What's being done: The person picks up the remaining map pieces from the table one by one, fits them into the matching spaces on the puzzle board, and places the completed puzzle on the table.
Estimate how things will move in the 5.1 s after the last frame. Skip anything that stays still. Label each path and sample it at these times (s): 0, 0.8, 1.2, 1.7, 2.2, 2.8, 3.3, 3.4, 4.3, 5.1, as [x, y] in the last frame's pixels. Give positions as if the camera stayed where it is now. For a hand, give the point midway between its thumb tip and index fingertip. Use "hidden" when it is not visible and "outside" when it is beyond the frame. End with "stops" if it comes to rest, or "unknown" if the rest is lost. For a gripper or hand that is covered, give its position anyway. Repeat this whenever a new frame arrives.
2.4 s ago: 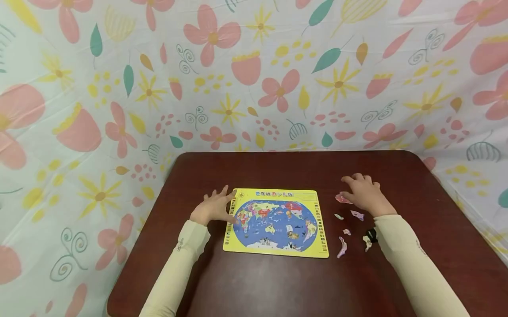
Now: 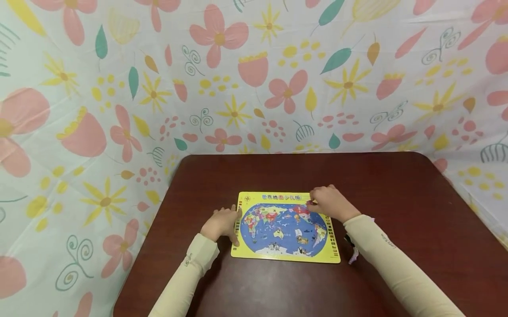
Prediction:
broad red-pink map piece: [310, 203] [298, 208] [297, 208] [298, 208] stops
pink and purple map piece: [368, 219] [368, 219] [368, 219] [368, 219] hidden hidden [367, 218] [367, 219] [360, 216] [326, 208]
right hand: [320, 207] [306, 212] [303, 211] [306, 211] [325, 205] [358, 208] [373, 218] [372, 219] [370, 217] [335, 210]

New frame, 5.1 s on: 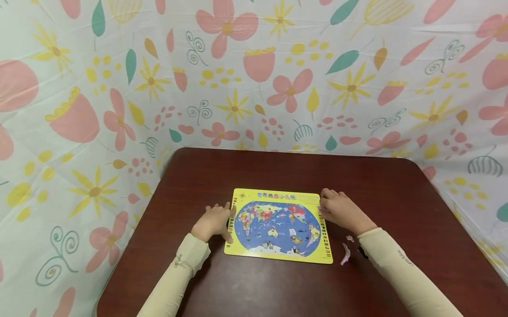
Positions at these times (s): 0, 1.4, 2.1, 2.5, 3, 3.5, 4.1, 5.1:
pink and purple map piece: [321, 209] [296, 212] stops
small green map piece: [342, 222] [342, 222] [342, 222] [342, 222] [342, 222] [340, 221] [338, 222] [307, 217]
right hand: [330, 211] [304, 215] [315, 212] [325, 216] [346, 222] [352, 224] [350, 226] [318, 219]

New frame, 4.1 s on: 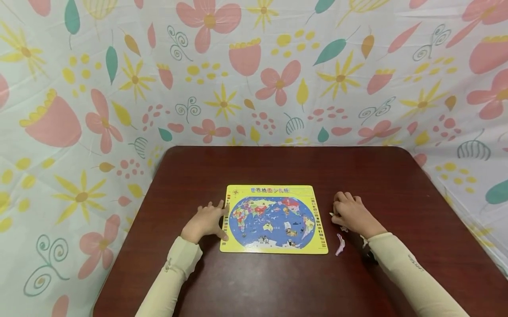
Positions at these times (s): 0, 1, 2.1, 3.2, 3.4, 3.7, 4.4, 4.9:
small green map piece: [333, 214] [301, 211] [293, 211] stops
right hand: [344, 217] [312, 212] [303, 214] [327, 212] [333, 213] [344, 220] [353, 231] [352, 230]

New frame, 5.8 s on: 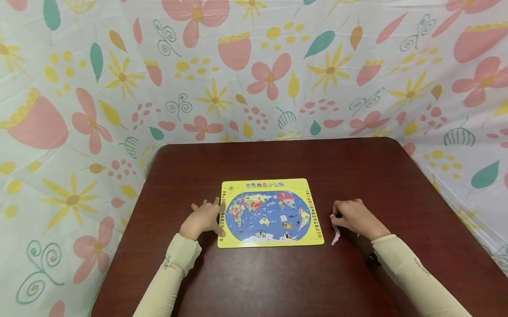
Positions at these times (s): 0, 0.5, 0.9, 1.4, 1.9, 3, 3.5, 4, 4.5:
tiny pink map piece: [333, 216] [313, 211] [301, 210] stops
right hand: [343, 217] [323, 214] [310, 214] [309, 213] [307, 212] [310, 211] [319, 215] [334, 228] [341, 234]

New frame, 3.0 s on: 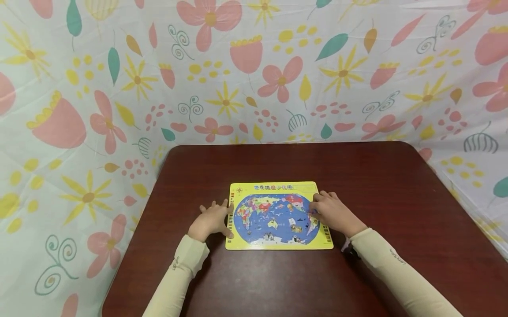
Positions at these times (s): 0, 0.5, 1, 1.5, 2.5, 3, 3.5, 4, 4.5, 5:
long curved pink map piece: [345, 245] [345, 245] [345, 245] [346, 240] [327, 225] [313, 225] stops
right hand: [319, 215] [328, 220] [343, 234] [350, 240] [331, 230] [317, 229] [315, 228] [316, 226] [334, 225] [367, 231]

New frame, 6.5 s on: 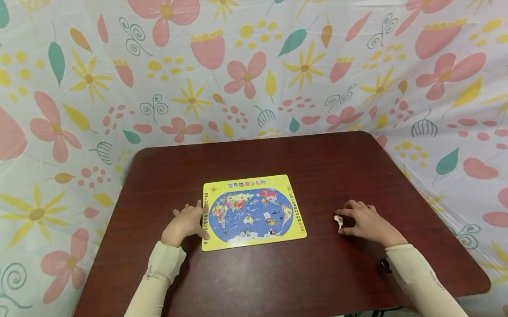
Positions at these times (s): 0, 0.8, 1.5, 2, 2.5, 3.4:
tapered yellow map piece: [339, 221] [336, 216] [308, 207] [295, 209] [290, 210] [289, 210]
right hand: [344, 223] [342, 219] [315, 210] [300, 213] [295, 215] [296, 214]

